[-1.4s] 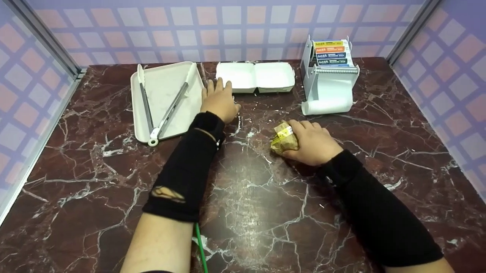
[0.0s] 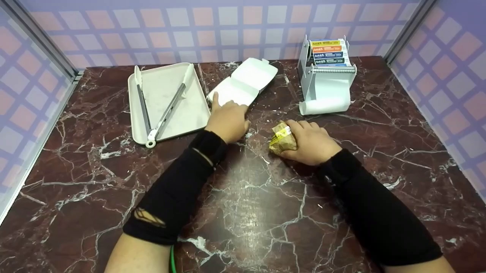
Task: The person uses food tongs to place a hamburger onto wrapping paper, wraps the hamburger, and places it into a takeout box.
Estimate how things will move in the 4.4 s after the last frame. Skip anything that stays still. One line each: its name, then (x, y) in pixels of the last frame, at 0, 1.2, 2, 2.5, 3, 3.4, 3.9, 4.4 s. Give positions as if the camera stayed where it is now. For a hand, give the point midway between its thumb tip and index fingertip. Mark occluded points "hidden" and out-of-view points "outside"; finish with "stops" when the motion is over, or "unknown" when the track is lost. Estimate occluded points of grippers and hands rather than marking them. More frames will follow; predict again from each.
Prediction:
hamburger wrapped in yellow paper: (286, 139) (288, 138) (293, 129) (270, 115) (255, 129) (255, 133) (255, 139) (256, 141)
green and white clamshell takeout box: (243, 84) (243, 115) (248, 116) (256, 123) (258, 121) (260, 121) stops
left hand: (246, 114) (246, 129) (232, 130) (241, 136) (241, 140) (239, 136) (241, 135) (250, 130)
right hand: (280, 135) (284, 136) (288, 126) (261, 114) (248, 128) (249, 134) stops

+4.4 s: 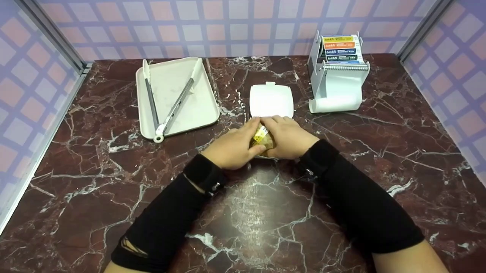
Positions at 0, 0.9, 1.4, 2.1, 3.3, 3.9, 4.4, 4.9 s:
hamburger wrapped in yellow paper: (265, 138) (274, 140) (275, 138) (275, 136) (275, 137) (276, 142) (267, 139) (265, 142)
green and white clamshell takeout box: (272, 119) (271, 121) (271, 120) (271, 117) (271, 117) (273, 129) (265, 127) (267, 130)
left hand: (259, 127) (259, 130) (260, 129) (260, 129) (259, 130) (258, 137) (248, 135) (238, 130)
right hand: (257, 134) (265, 113) (284, 98) (286, 97) (284, 97) (283, 110) (279, 116) (281, 120)

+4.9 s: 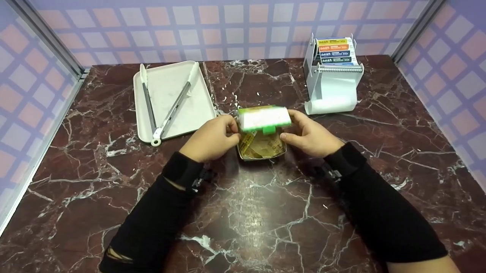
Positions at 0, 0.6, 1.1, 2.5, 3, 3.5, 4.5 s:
left hand: (235, 133) (249, 136) stops
right hand: (277, 122) (273, 129) (269, 133) (270, 135) stops

